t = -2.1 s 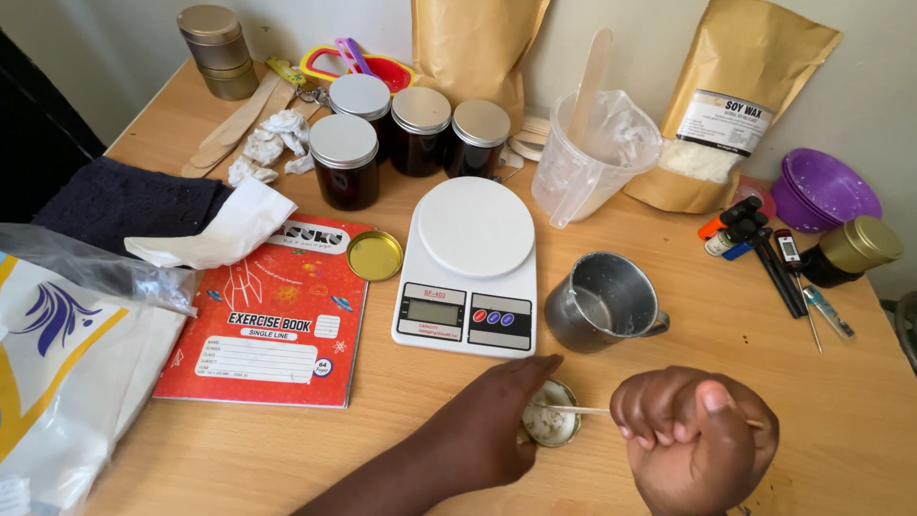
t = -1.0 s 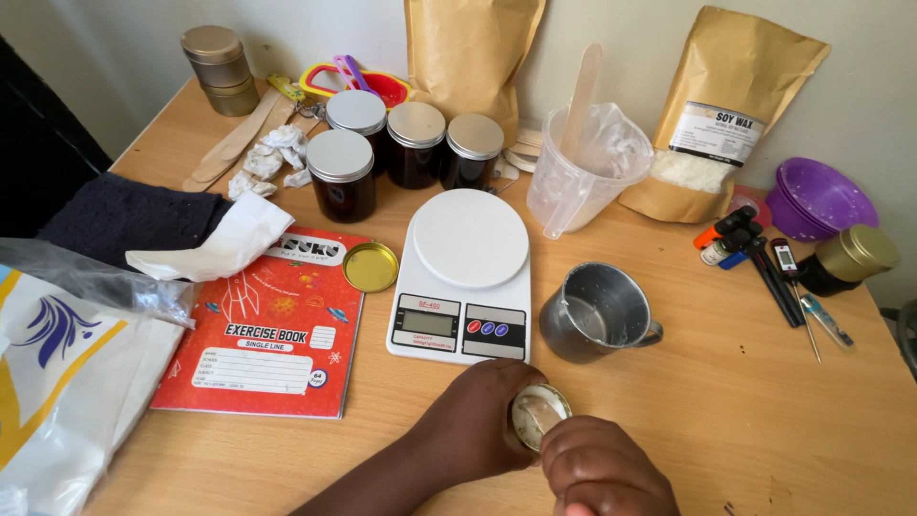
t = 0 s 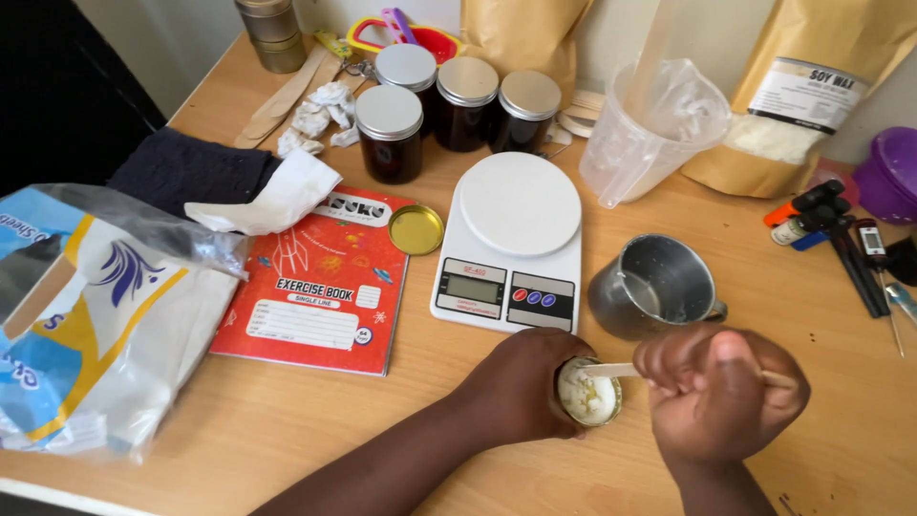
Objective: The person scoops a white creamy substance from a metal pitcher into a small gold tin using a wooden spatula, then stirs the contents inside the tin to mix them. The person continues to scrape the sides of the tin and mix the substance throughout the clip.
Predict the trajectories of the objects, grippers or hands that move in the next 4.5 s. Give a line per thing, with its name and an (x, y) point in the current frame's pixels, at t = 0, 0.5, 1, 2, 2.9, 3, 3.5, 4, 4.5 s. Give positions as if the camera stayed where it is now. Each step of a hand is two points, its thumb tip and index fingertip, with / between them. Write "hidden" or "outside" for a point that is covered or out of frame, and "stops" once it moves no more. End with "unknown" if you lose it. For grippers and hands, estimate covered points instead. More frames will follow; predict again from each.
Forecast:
flat wooden spatula: (623, 370) (606, 388) (622, 393) (601, 379) (669, 380) (665, 381) (689, 391) (657, 386) (634, 385)
left hand: (579, 443)/(592, 371) (579, 427)/(592, 353) (591, 450)/(589, 335) (588, 443)/(586, 359) (590, 448)/(584, 346) (581, 448)/(596, 342) (586, 440)/(593, 360) (597, 436)/(598, 365) (589, 431)/(595, 366)
right hand: (724, 342)/(704, 400) (664, 452)/(671, 469) (730, 463)/(716, 487) (657, 433)/(669, 465) (875, 371)/(776, 390) (885, 380)/(779, 394) outside/(816, 429) (812, 472)/(732, 462) (705, 504)/(665, 480)

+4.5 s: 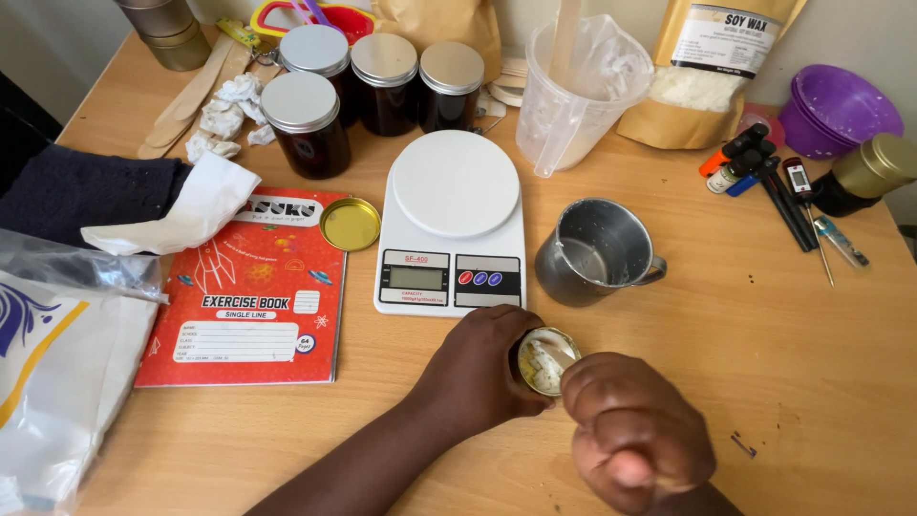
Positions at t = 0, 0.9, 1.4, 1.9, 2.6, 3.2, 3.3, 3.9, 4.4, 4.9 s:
flat wooden spatula: (563, 360) (600, 358) (591, 347) (584, 351) (593, 350) (602, 348) (602, 352) (588, 356) (552, 361) (565, 346)
white digital kitchen scale: (454, 224) (454, 224) (454, 224) (454, 224) (452, 224) (435, 227) stops
left hand: (542, 405)/(543, 340) (555, 386)/(563, 334) unknown
right hand: (631, 472)/(603, 449) (763, 357)/(694, 386) (739, 346)/(681, 377) (737, 350)/(678, 382) (754, 360)/(690, 389) (777, 361)/(704, 386) (774, 360)/(702, 387) (746, 382)/(684, 404) (591, 503)/(588, 475) (677, 379)/(631, 395)

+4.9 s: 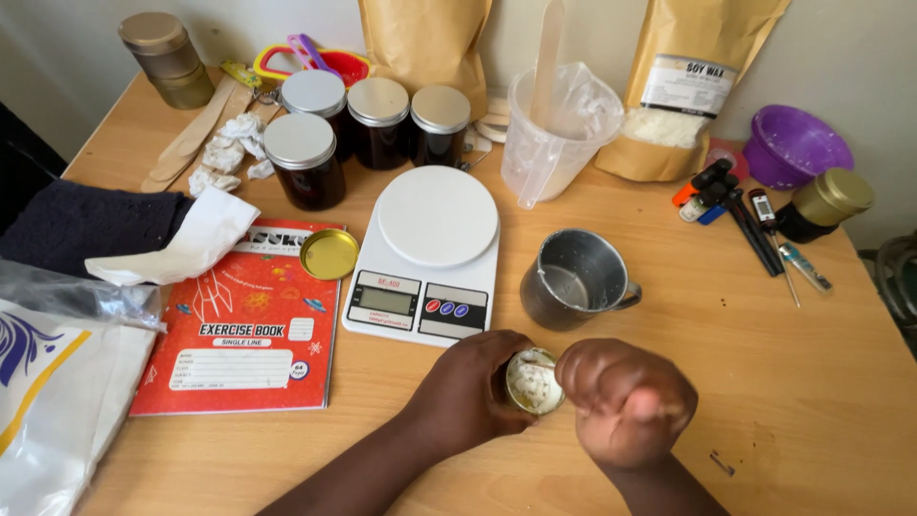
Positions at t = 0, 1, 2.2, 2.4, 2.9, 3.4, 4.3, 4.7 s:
flat wooden spatula: (547, 367) (565, 372) (529, 360) (538, 364) (551, 377) (563, 374) (541, 370) (538, 365)
left hand: (531, 426)/(535, 356) (536, 419)/(527, 334) (534, 420)/(530, 352) (521, 415)/(528, 351) (530, 416)/(528, 339) (545, 437)/(531, 340) (530, 420)/(533, 368) (530, 417)/(532, 373)
right hand: (645, 394)/(609, 412) (712, 424)/(649, 428) (599, 414)/(580, 425) (649, 381)/(612, 403) (656, 421)/(628, 447) (721, 423)/(654, 433) (547, 449)/(594, 467) (587, 445)/(602, 460)

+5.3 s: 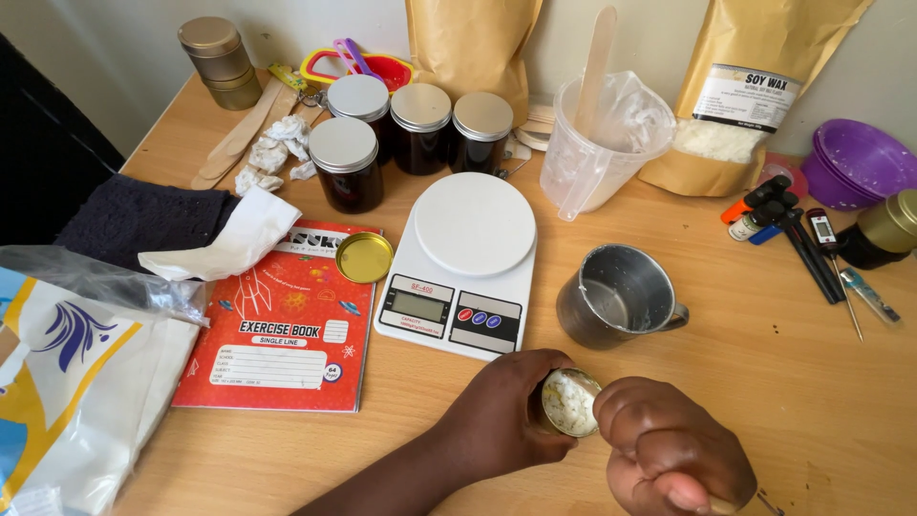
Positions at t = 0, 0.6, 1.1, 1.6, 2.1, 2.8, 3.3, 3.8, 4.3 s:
flat wooden spatula: (590, 387) (590, 383) (602, 388) (615, 392) (616, 393) (586, 391) (622, 386) (591, 400) (571, 402)
left hand: (570, 444)/(573, 392) (571, 447)/(574, 388) (572, 448)/(575, 387) (572, 449)/(574, 384) (578, 452)/(582, 370) (572, 446)/(578, 399) (568, 447)/(581, 381) (567, 444)/(576, 388) (570, 440)/(558, 413)
right hand: (694, 494)/(658, 474) (698, 428)/(668, 447) (758, 417)/(697, 437) (774, 432)/(697, 434) (781, 450)/(706, 447) (658, 491)/(630, 467) (799, 355)/(728, 391) (716, 505)/(667, 493) (555, 489)/(578, 507)

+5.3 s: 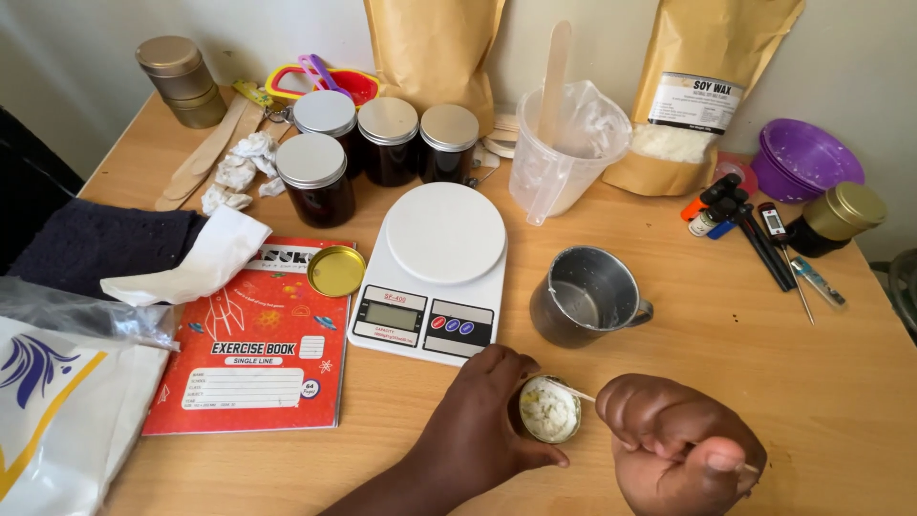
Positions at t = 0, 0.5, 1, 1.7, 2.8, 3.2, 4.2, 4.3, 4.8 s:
flat wooden spatula: (585, 397) (572, 399) (559, 402) (555, 397) (567, 401) (565, 401) (568, 398) (568, 400) (561, 397)
left hand: (564, 472)/(539, 374) (560, 454)/(545, 385) (557, 452)/(547, 389) (556, 453)/(545, 401) (548, 448)/(546, 372) (550, 450)/(544, 373) stops
right hand: (729, 447)/(666, 452) (706, 468)/(645, 463) (639, 492)/(629, 498) (601, 481)/(602, 480) (609, 484)/(638, 489) (678, 473)/(627, 464) (709, 468)/(651, 463) (706, 470)/(647, 463) (671, 469)/(627, 460)

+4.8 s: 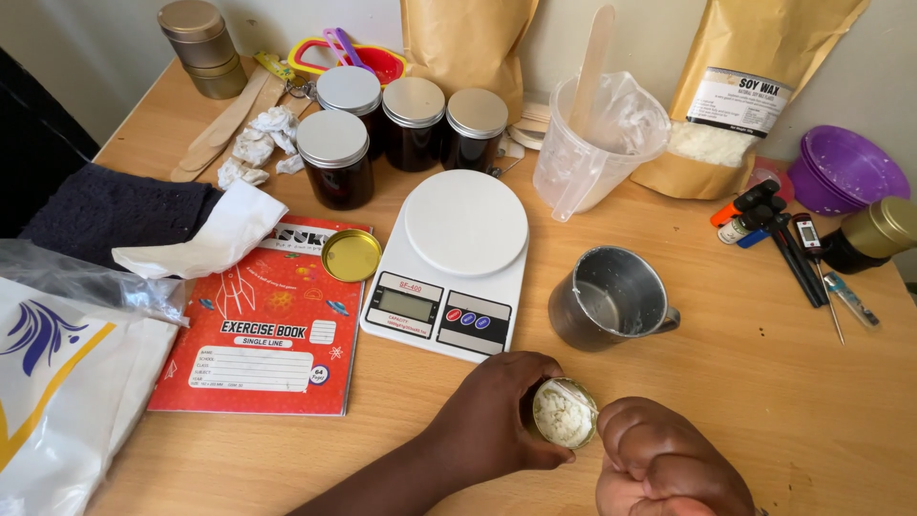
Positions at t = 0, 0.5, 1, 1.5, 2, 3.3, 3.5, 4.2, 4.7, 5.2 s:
flat wooden spatula: (589, 407) (588, 402) (582, 385) (602, 411) (600, 408) (593, 405) (594, 406) (595, 394) (586, 402) (597, 403)
left hand: (568, 463)/(560, 383) (566, 461)/(561, 384) (569, 462)/(562, 384) (579, 481)/(565, 362) (576, 466)/(569, 381) (567, 455)/(564, 371) (568, 450)/(568, 393) (568, 456)/(569, 386) (570, 452)/(565, 384) (564, 455)/(568, 395)
right hand: (712, 496)/(656, 479) (676, 485)/(633, 466) (667, 449)/(639, 451) (753, 481)/(684, 484) (749, 497)/(680, 479) (755, 487)/(679, 472) (694, 485)/(663, 498) (741, 489)/(673, 460) (705, 486)/(654, 478) (766, 504)/(679, 481)

